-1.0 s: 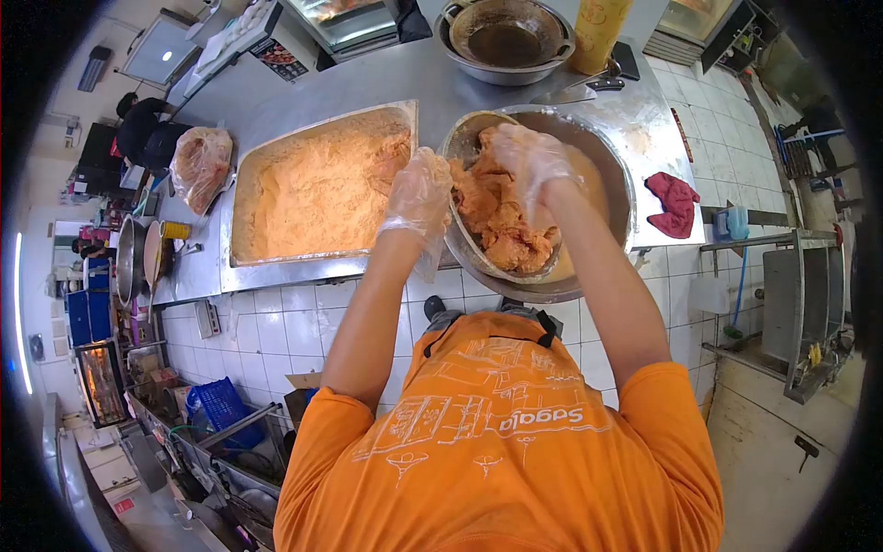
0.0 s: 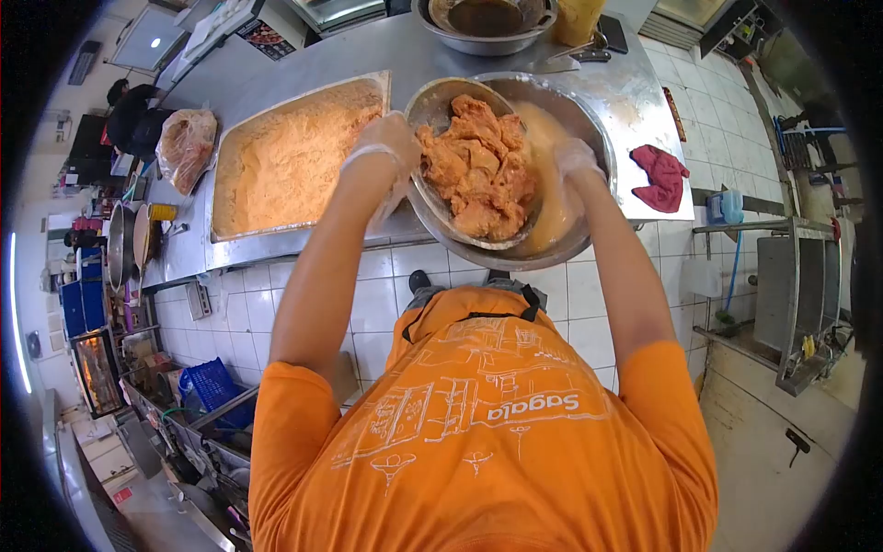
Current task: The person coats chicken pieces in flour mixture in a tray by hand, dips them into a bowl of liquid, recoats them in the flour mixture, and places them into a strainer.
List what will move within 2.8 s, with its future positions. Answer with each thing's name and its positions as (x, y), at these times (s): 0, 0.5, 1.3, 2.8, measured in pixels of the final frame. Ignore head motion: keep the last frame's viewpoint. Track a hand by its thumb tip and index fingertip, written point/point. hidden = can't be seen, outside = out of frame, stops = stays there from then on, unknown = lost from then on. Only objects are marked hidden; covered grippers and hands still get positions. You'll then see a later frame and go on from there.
round perforated metal strainer: (473, 163) (484, 150) (495, 146) (514, 83)
pile of coated chicken pieces: (477, 168) (489, 146) (510, 147) (533, 86)
left hand: (409, 139)/(395, 134) (418, 157)/(407, 152) (405, 135)/(394, 128) (370, 53)/(366, 67)
right hand: (555, 146)/(556, 153) (542, 128)/(542, 125) (581, 102)/(580, 109) (646, 49)/(638, 43)

